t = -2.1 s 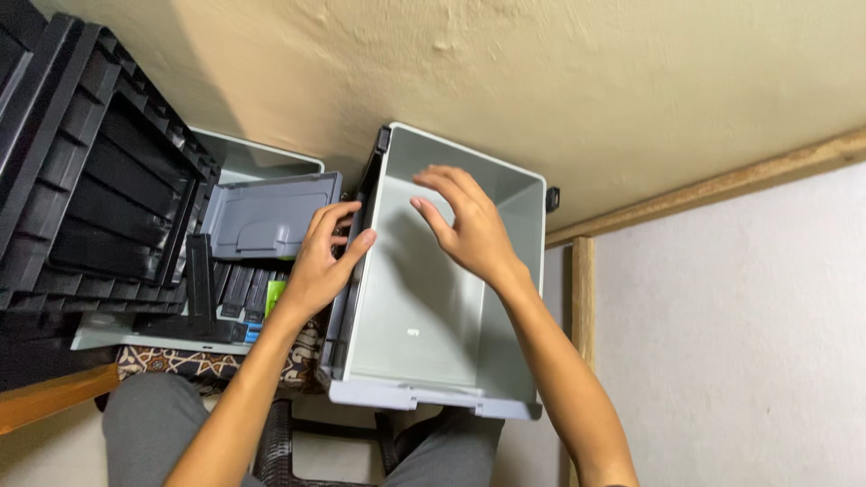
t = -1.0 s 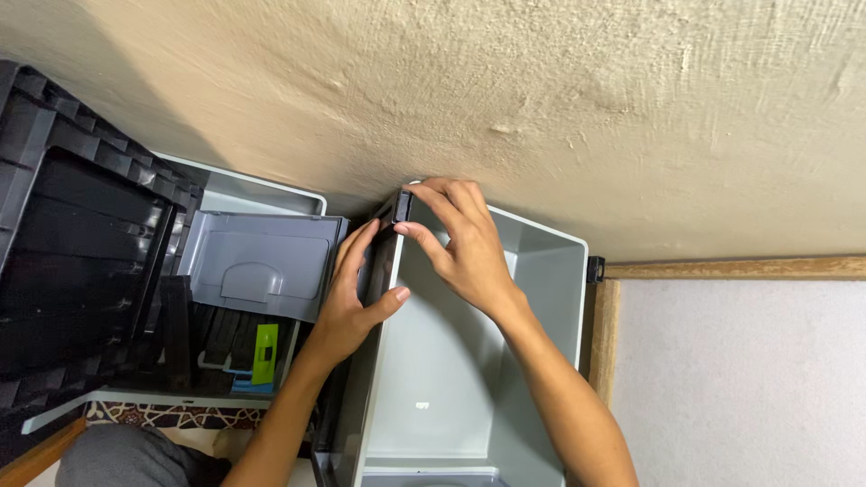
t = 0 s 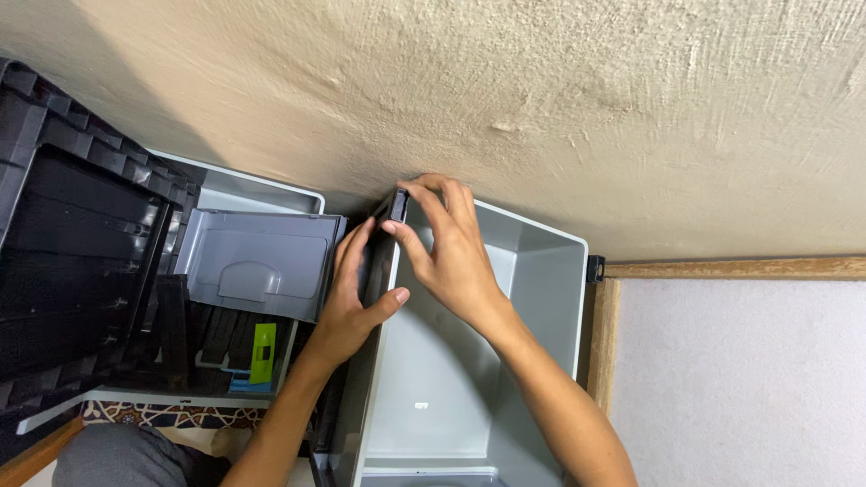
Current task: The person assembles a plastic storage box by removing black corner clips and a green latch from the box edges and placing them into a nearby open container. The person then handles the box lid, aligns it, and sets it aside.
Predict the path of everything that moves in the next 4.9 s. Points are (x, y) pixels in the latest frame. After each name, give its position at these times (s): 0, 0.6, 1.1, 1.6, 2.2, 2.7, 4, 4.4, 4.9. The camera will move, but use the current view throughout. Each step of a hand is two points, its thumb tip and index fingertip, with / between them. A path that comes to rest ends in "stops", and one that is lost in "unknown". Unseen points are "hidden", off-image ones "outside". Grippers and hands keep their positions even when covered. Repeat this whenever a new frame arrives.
black plastic corner post: (390, 218) (388, 219) (383, 218) (379, 283) outside outside outside outside outside
left hand: (405, 295)/(369, 222) (406, 298)/(373, 217) (401, 297)/(360, 220) (321, 328)/(305, 266) outside outside outside outside outside
right hand: (390, 229)/(404, 185) (388, 222)/(403, 183) (397, 222)/(404, 179) (463, 282)/(451, 219) outside/(435, 444) outside outside outside outside

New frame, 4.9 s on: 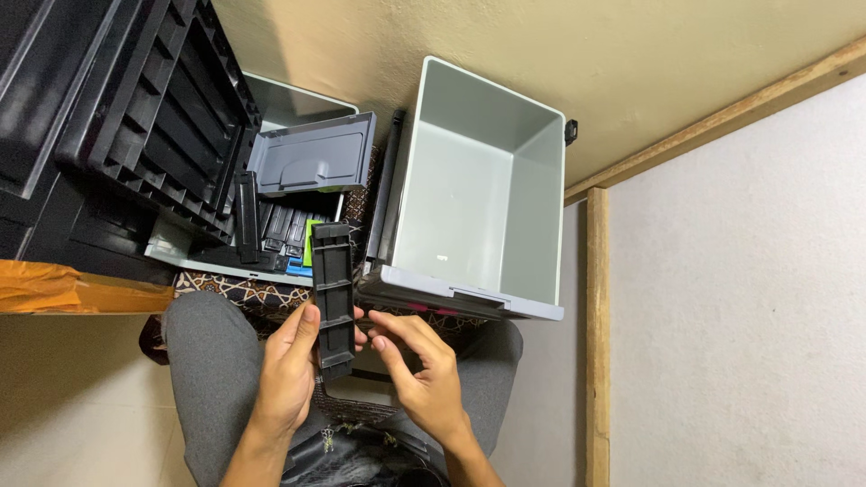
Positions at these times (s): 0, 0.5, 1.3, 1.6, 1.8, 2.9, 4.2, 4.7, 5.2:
black plastic corner post: (333, 298) (302, 285) (287, 233) (276, 228) (271, 225) (263, 217) (246, 195) stops
left hand: (308, 306)/(349, 306) (303, 303)/(297, 279) (262, 271)/(260, 255) (256, 276)/(249, 254) (252, 278)/(236, 253) (249, 288)/(244, 254) (278, 263)/(269, 237) (412, 240)/(415, 207) (567, 187)/(572, 158)
right hand: (378, 342)/(373, 313) (316, 354)/(319, 310) (291, 271)/(302, 240) (281, 260)/(287, 226) (272, 257)/(281, 225) (255, 249)/(276, 208) (282, 261)/(290, 224) (478, 290)/(485, 258) (603, 224)/(603, 209)

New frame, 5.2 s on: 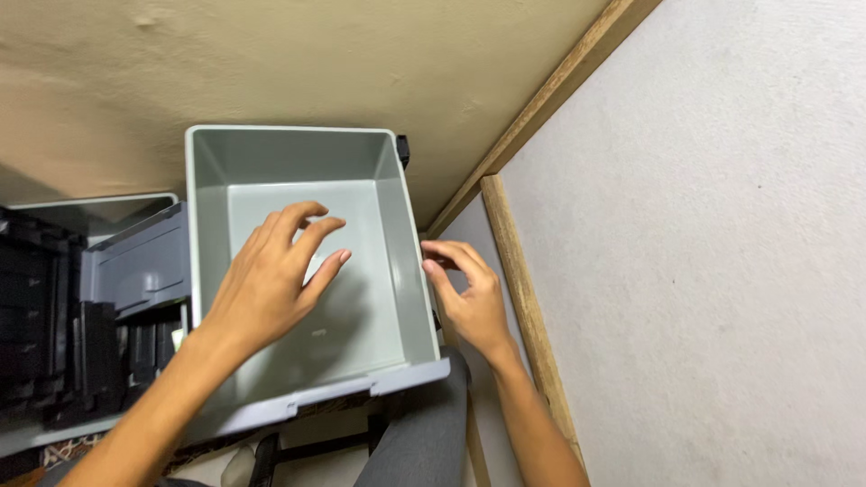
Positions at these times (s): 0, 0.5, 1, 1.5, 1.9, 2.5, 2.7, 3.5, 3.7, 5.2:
black plastic corner post: (403, 152) (403, 152) (433, 177) (438, 176) (433, 180) (435, 179) (436, 203) (426, 172) (377, 202) (183, 428)
left hand: (346, 259)/(337, 223) (421, 184)/(407, 136) (435, 199)/(425, 152) (436, 200)/(427, 155) (434, 205)/(424, 162) (422, 193)/(423, 149) (425, 192)/(426, 150) (352, 146)/(353, 131) (325, 217)/(331, 188) (172, 452)/(170, 398)
right hand: (426, 265)/(423, 245) (430, 183)/(432, 157) (431, 190)/(432, 171) (435, 185)/(435, 169) (432, 191)/(433, 174) (437, 161)/(428, 151) (443, 168)/(428, 168) (447, 143)/(418, 150) (393, 183)/(364, 175) (190, 457)/(194, 381)

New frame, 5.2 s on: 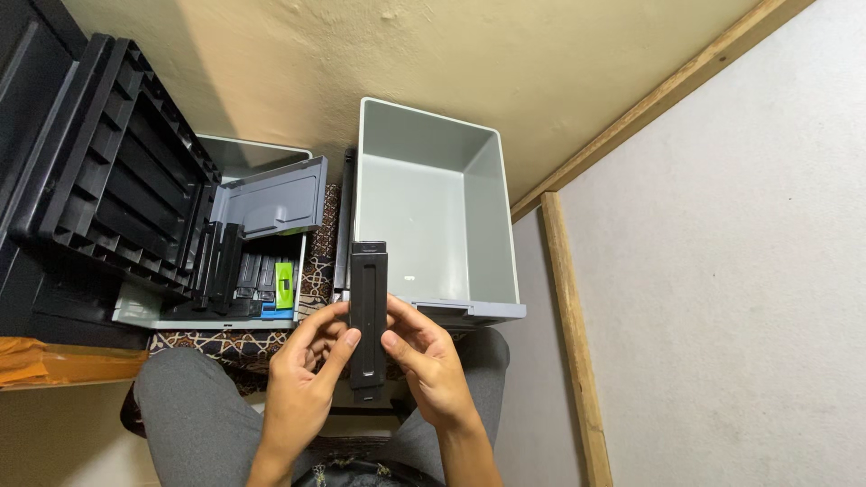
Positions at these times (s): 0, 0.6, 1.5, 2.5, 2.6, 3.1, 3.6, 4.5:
black plastic corner post: (368, 322) (365, 321) (305, 330) (253, 291) (252, 287) (252, 276) (234, 272) (223, 270)
left hand: (355, 338)/(350, 304) (355, 339)/(350, 307) (284, 338)/(315, 319) (254, 319)/(257, 303) (259, 313)/(253, 299) (243, 302)/(247, 287) (226, 310)/(217, 294) (218, 310)/(206, 296)
right hand: (382, 336)/(373, 294) (381, 337)/(374, 295) (337, 347)/(327, 319) (258, 344)/(263, 310) (257, 335)/(266, 300) (250, 317)/(262, 280) (241, 307)/(250, 271) (233, 303)/(252, 262)

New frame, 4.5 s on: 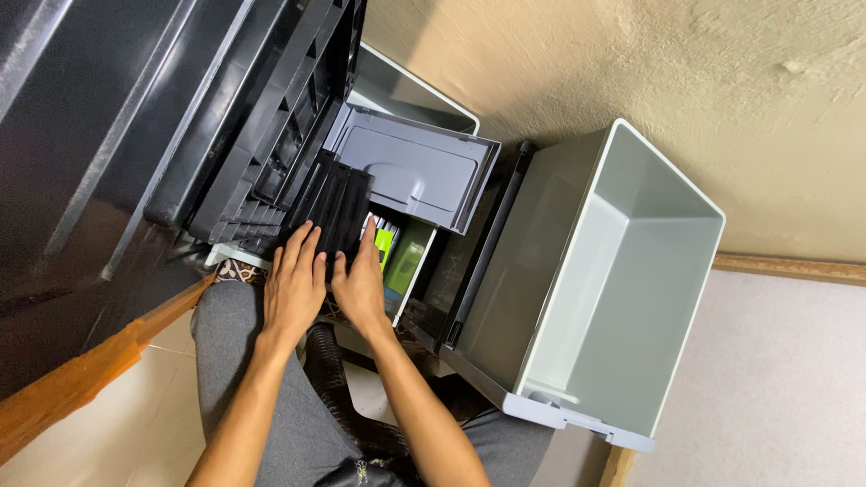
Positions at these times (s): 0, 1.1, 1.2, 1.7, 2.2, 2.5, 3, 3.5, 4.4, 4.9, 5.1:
black plastic corner post: (349, 216) (365, 203) stops
light gray plastic storage box: (605, 281) (605, 281) (605, 281) (605, 281) (605, 281) (612, 270) (617, 269) (616, 269) stops
left hand: (322, 256)/(315, 229) (369, 324)/(372, 301) (389, 339)/(393, 314) (462, 373)/(477, 352) (537, 337)/(496, 314) (523, 326)/(491, 318) (532, 331)/(507, 321) (531, 327)/(508, 319) (527, 314)/(506, 312) (518, 307)/(492, 303) (517, 304)/(498, 299)
right hand: (340, 254)/(377, 215) (396, 372)/(403, 328) (416, 406)/(421, 362) (544, 482)/(559, 471) (501, 406)/(544, 396) (492, 394)/(541, 399) (499, 396)/(548, 396) (496, 405)/(544, 403) stops

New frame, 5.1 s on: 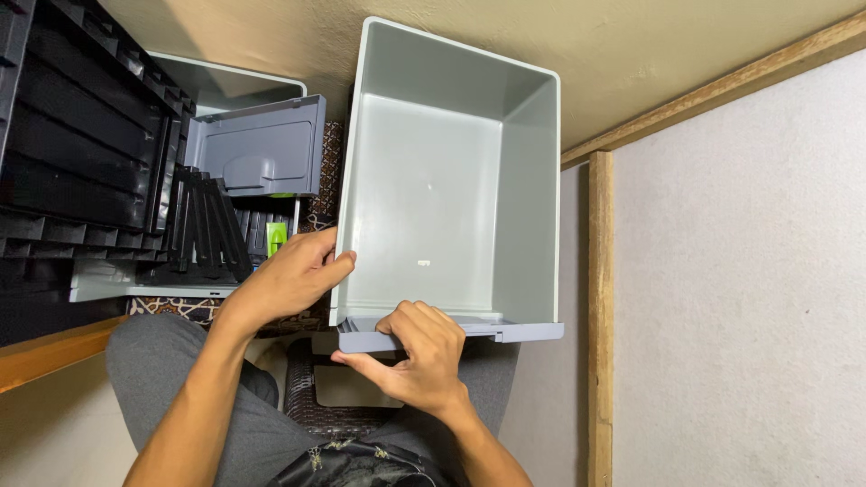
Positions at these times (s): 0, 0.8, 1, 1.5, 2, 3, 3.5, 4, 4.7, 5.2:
light gray plastic storage box: (449, 184) (452, 186) (451, 187) (448, 188) (452, 190) (453, 188) (455, 188) (453, 187) (452, 184) (469, 196)
blue-gray box front panel: (451, 335) (450, 332) (450, 334) (448, 334) (448, 336) (444, 329) (462, 331) (463, 334) (451, 330) (467, 351)
left hand: (351, 258)/(346, 261) (363, 255)/(328, 270) (357, 247)/(335, 265) (359, 256)/(326, 270) (360, 261)/(321, 272) (556, 321)/(560, 310) (552, 320)/(560, 309) (560, 318)/(561, 300) (565, 307)/(579, 282) (373, 280)/(333, 288)
right hand: (335, 357)/(386, 342) (341, 353)/(383, 330) (342, 355)/(383, 332) (338, 352)/(380, 328) (376, 354)/(408, 322) (581, 313)/(555, 329) (593, 320)/(564, 333) (596, 329)/(566, 342) (579, 330)/(559, 331) (418, 378)/(452, 360)

